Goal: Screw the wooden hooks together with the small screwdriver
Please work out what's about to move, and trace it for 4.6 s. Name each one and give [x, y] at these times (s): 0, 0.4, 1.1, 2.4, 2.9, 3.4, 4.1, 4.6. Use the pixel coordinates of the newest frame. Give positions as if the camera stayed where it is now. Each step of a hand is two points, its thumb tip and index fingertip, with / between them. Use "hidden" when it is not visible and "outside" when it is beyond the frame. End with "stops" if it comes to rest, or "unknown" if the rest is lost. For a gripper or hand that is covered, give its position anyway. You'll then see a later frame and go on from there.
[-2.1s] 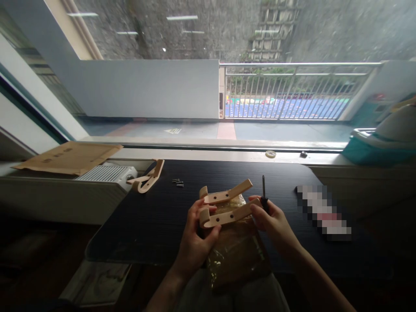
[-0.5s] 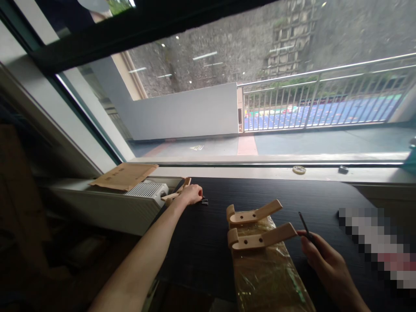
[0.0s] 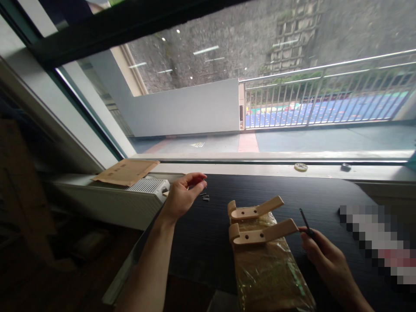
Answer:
small black screwdriver: [308, 229] [306, 227] [304, 228] [314, 229] [271, 236] [263, 232] [250, 227] [246, 223]
left hand: [207, 184]/[206, 178] [249, 228]/[254, 229] [251, 233]/[258, 235] [252, 235]/[258, 240] [245, 235]/[258, 220] [244, 234]/[259, 217] [248, 236]/[248, 229] [249, 235]/[248, 230]
right hand: [303, 236]/[297, 230] [303, 234]/[296, 230] [302, 233]/[295, 231] [323, 231]/[315, 232] [280, 240]/[270, 240] [273, 234]/[267, 241] [262, 228]/[263, 237] [255, 222]/[257, 228]

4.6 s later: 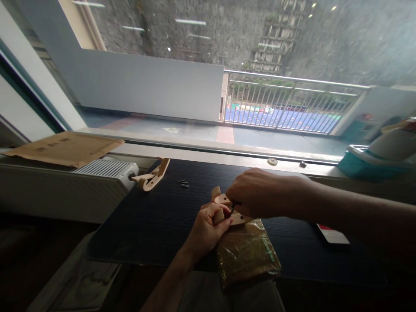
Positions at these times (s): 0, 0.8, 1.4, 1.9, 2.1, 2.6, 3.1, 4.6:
left hand: [230, 219]/[229, 215] [229, 220]/[228, 223] [230, 220]/[229, 221] [230, 220]/[229, 222] stops

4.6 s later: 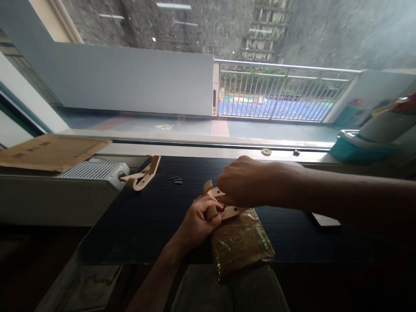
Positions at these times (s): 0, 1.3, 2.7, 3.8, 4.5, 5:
small black screwdriver: [225, 204] hidden hidden [225, 198] [225, 200] [223, 195]
left hand: [224, 213]/[220, 218] [223, 214]/[217, 220] [223, 214]/[220, 218] [219, 220]/[225, 199] [211, 223]/[211, 195] unknown
right hand: [231, 200]/[238, 199] [224, 202]/[233, 203] [232, 202]/[233, 207] [238, 195]/[237, 200] [241, 198]/[234, 202] [230, 196]/[235, 200]

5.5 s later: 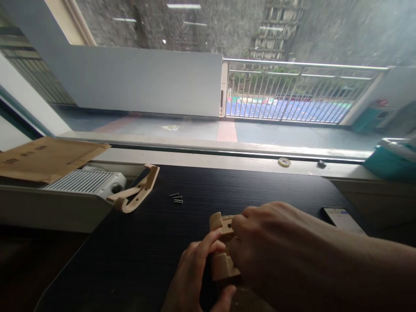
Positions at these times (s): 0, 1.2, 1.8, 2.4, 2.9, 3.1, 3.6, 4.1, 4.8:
small black screwdriver: hidden [248, 258] [246, 265] [247, 265] [249, 264] [243, 264] [245, 271] [250, 267] [251, 265]
wooden hook: [231, 269] [248, 261] [249, 264] [250, 263] [249, 266] [249, 262] [249, 264] stops
left hand: [220, 281]/[219, 233] [235, 261]/[238, 234] [237, 263]/[239, 233] [238, 263]/[239, 245] [237, 264]/[240, 236] [237, 262]/[237, 246] [238, 264]/[240, 235] [241, 275]/[244, 251] [236, 267]/[239, 257]
right hand: [247, 281]/[253, 286] [273, 261]/[272, 265] [270, 259]/[269, 271] [265, 260]/[262, 267] [259, 267]/[259, 265] [265, 262]/[255, 268] [258, 269]/[260, 267] [267, 273]/[266, 278] [267, 272]/[260, 273]

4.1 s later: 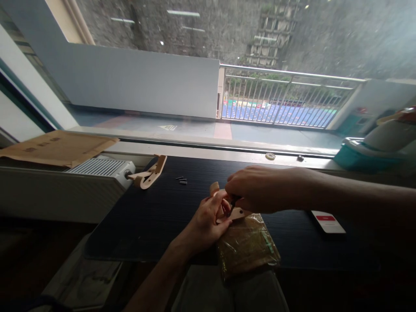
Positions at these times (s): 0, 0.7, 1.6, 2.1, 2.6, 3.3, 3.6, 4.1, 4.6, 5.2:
small black screwdriver: [233, 201] [234, 200] [230, 202] [231, 201] [232, 196] [237, 184] [239, 168] stops
wooden hook: [237, 213] [236, 214] [235, 214] [236, 213] [236, 213] [236, 208] [239, 189] stops
left hand: [229, 219]/[231, 204] [227, 215]/[228, 208] [227, 216]/[226, 212] [227, 214]/[226, 212] [227, 217]/[231, 201] [228, 213]/[224, 190] [234, 194]/[232, 175] [235, 183]/[237, 180] [234, 180]/[237, 182] [234, 177]/[237, 175]
right hand: [243, 202]/[243, 206] [243, 201]/[239, 205] [240, 202]/[236, 207] [244, 198]/[242, 203] [234, 201]/[239, 203] [235, 187]/[229, 172] [238, 167]/[231, 159] [241, 166]/[230, 157] [240, 167]/[229, 156] [239, 165]/[230, 154]

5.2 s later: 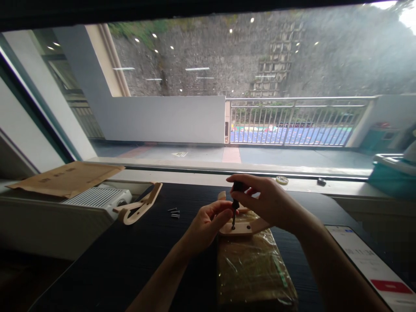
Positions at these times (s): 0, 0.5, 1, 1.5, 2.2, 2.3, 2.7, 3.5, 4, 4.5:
right hand: [235, 195]/[225, 180] [238, 195]/[231, 182] [236, 196]/[229, 183] [236, 195]/[231, 185] [236, 194]/[229, 183] [238, 193]/[229, 183] [236, 194]/[234, 185] stops

